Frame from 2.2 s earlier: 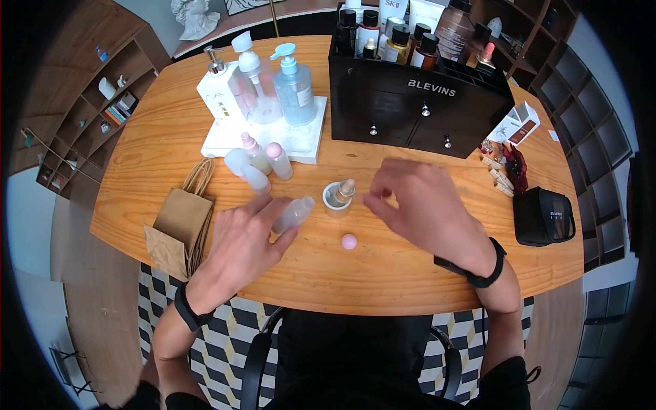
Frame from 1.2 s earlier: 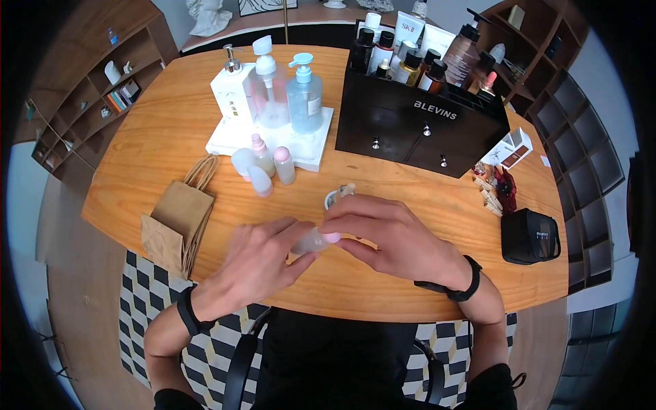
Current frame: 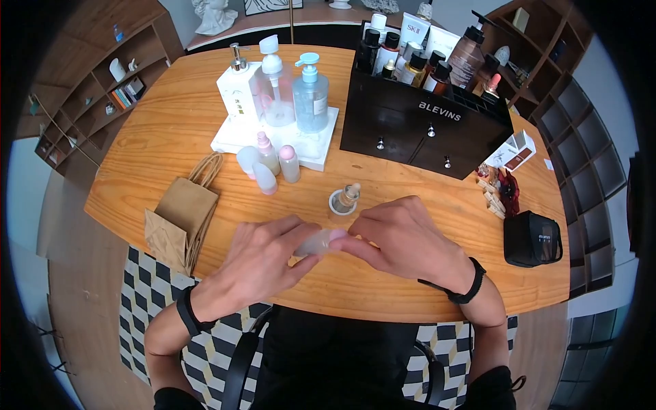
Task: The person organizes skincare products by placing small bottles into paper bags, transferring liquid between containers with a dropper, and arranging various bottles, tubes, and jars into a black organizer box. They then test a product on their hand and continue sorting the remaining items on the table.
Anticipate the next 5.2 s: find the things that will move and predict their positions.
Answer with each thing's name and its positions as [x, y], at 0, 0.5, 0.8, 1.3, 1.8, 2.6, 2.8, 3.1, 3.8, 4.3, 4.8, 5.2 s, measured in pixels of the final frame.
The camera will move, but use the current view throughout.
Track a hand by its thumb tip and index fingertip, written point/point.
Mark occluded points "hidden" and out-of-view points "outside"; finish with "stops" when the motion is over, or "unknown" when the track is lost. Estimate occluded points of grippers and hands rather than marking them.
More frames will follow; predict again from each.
frosted plastic bottle: [314, 244] [315, 246] [316, 245] [312, 247] [306, 257] [335, 201] [362, 171] [351, 220] [358, 208] [350, 271] hidden hidden
round pink bottle cap: [337, 239] [338, 244] [337, 242] [332, 248] [334, 252] [379, 202] [417, 178] [410, 210] [419, 197] [371, 263] hidden hidden
brown paper bag: [181, 217] [181, 217] [181, 217] [181, 217] [181, 217] [156, 224] [184, 235] [238, 261] [242, 241] [286, 267] [311, 284] [323, 294]
left hand: [314, 256]/[313, 232] [313, 259]/[313, 234] [310, 258]/[310, 234] [310, 261]/[308, 235] [263, 267]/[242, 220] [138, 278]/[115, 213] [153, 287]/[147, 220] [199, 295]/[196, 223] [217, 287]/[198, 225] [246, 287]/[239, 222] [275, 294]/[287, 232] [285, 302]/[307, 246]
right hand: [343, 249]/[351, 229] [338, 256]/[346, 235] [338, 255]/[352, 236] [342, 256]/[333, 239] [334, 263]/[337, 248] [370, 221]/[372, 197] [399, 197]/[405, 164] [399, 224]/[402, 191] [408, 215]/[410, 184] [373, 280]/[365, 256] [377, 308]/[362, 287] [360, 326]/[338, 303]

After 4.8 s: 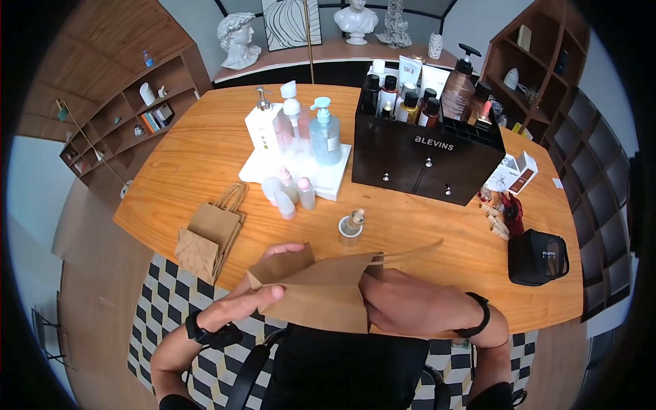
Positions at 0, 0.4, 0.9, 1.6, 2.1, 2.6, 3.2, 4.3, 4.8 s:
brown paper bag: [318, 290] [328, 301] [334, 311] [339, 319] [347, 306] [318, 289] [277, 263] [170, 189] [170, 189]
left hand: [285, 291]/[300, 248] [293, 298]/[317, 260] [291, 297]/[319, 264] [298, 292]/[324, 270] [313, 325]/[298, 300] [291, 307]/[275, 291] [251, 275]/[236, 276] [158, 220]/[148, 221] [212, 262]/[173, 224]
right hand: [371, 311]/[359, 292] [358, 330]/[340, 309] [359, 340]/[346, 316] [362, 340]/[352, 332] [354, 324]/[347, 306] [356, 311]/[342, 292] [362, 266]/[353, 258] [350, 282]/[345, 273] [347, 288]/[343, 278]

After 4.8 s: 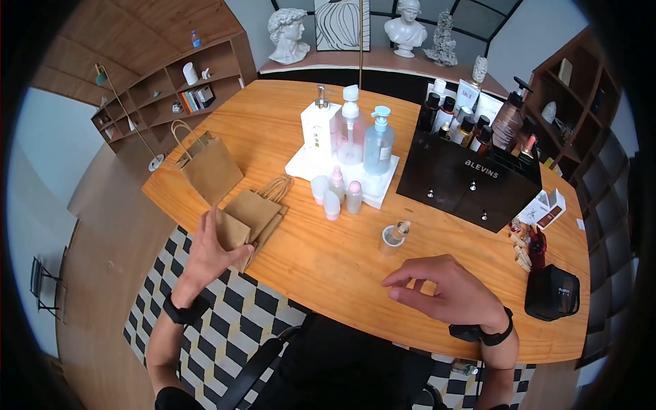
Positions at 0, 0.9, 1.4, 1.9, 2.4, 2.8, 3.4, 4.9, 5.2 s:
frosted plastic bottle: [354, 202] [354, 202] [354, 202] [361, 206] [370, 249] [394, 253] [380, 268] [363, 273] [363, 271]
round pink bottle cap: [355, 188] [355, 188] [355, 188] [357, 195] [365, 230] [400, 233] hidden [384, 265] [386, 264]
left hand: [248, 249]/[212, 205] [257, 240]/[232, 199] [342, 206]/[356, 184] [350, 204]/[356, 187] [367, 236]/[363, 226] [384, 263]/[386, 234] [390, 276]/[375, 262] [371, 285]/[367, 263] [367, 281]/[365, 262]
right hand: [392, 294]/[388, 284] [387, 304]/[384, 290] [399, 308]/[397, 295] [411, 301]/[407, 288] [389, 265]/[392, 235] [393, 257]/[398, 219] [388, 252]/[401, 252] [377, 277]/[382, 260] [385, 270]/[388, 262]

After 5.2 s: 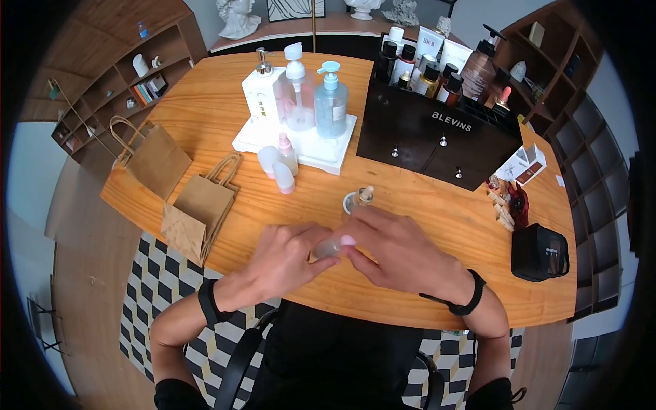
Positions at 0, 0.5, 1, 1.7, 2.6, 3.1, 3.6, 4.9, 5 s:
frosted plastic bottle: [327, 248] [314, 223] [314, 212] [319, 205] [330, 205] [328, 208] [329, 208] [336, 209] [336, 209]
round pink bottle cap: [347, 242] [375, 233] stops
dropper with gold collar: [364, 196] [364, 196] [362, 198] [369, 194] [372, 193] [372, 190] [384, 178] [363, 190] [363, 190]
left hand: [332, 260]/[327, 239] [315, 239]/[307, 217] [315, 228]/[307, 211] [321, 223]/[311, 202] [331, 220]/[329, 195] [329, 223]/[328, 197] [330, 222]/[329, 197] [338, 222]/[337, 196] [338, 222]/[337, 196]
right hand: [349, 248]/[351, 238] [378, 231]/[382, 222] [367, 195]/[371, 189] [377, 193]/[376, 189] [378, 190]/[379, 187] [378, 188]/[379, 185] [395, 174]/[395, 169] [370, 187]/[367, 181] [370, 186]/[366, 180]

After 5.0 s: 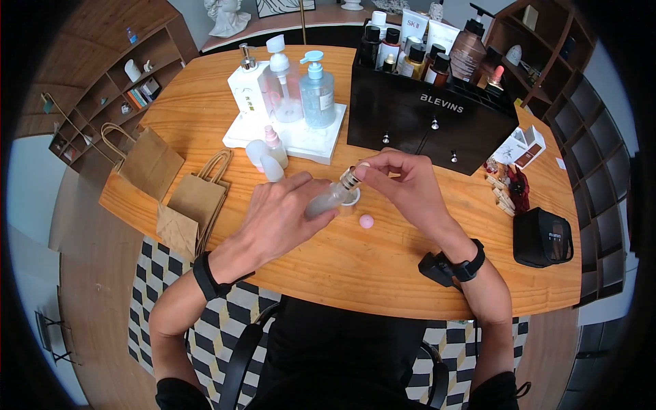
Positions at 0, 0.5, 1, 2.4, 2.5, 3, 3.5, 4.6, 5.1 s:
frosted plastic bottle: [325, 200] [323, 199] [316, 197] [314, 199] [314, 199] [310, 199] [311, 214] [316, 233] [311, 237]
round pink bottle cap: [366, 221] [366, 221] [366, 221] [366, 221] [366, 221] [366, 221] [367, 221] [336, 226] [329, 231]
dropper with gold collar: [352, 178] [363, 165] [367, 167] [358, 179] [357, 179] [351, 190] stops
left hand: [328, 213]/[325, 186] [327, 212]/[324, 185] [319, 211]/[316, 186] [316, 214]/[311, 190] [315, 214]/[310, 190] [310, 214]/[303, 192] [313, 228]/[306, 205] [323, 244]/[322, 216] [322, 246]/[320, 219]
right hand: [357, 174]/[354, 168] [371, 160]/[368, 156] [374, 163]/[374, 158] [364, 177]/[366, 173] [364, 177]/[365, 173] [361, 182]/[362, 181] [368, 223]/[377, 217] [346, 234]/[346, 219] [341, 242]/[330, 226]

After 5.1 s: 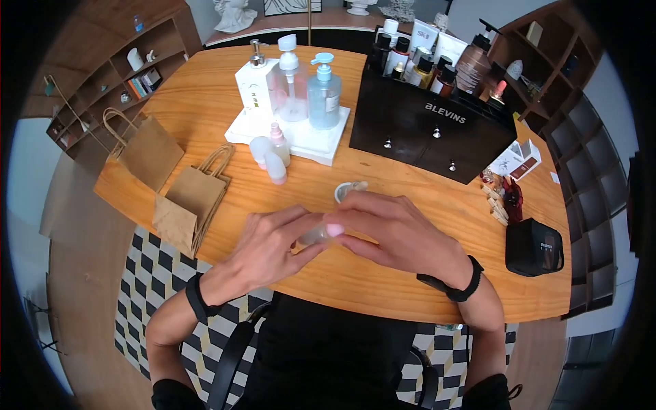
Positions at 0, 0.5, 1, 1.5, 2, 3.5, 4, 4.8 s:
frosted plastic bottle: [313, 235] [314, 239] [311, 238] [312, 246] [309, 249] [350, 180] [343, 200] [325, 232]
round pink bottle cap: [334, 229] [334, 235] [331, 234] [333, 241] [330, 248] [402, 182] [399, 199] [378, 222]
brown paper bag: [190, 205] [190, 205] [190, 205] [190, 205] [190, 205] [197, 257] [229, 246] [240, 235]
left hand: [323, 244]/[323, 218] [318, 248]/[318, 226] [317, 250]/[315, 226] [316, 255]/[315, 235] [317, 260]/[313, 236] [177, 315]/[170, 235] [195, 290]/[197, 217] [198, 260]/[202, 206]
right hand: [343, 241]/[334, 224] [339, 249]/[341, 223] [337, 250]/[340, 225] [337, 255]/[341, 234] [335, 258]/[331, 240] [384, 196]/[389, 170] [380, 214]/[384, 187] [366, 242]/[363, 216]

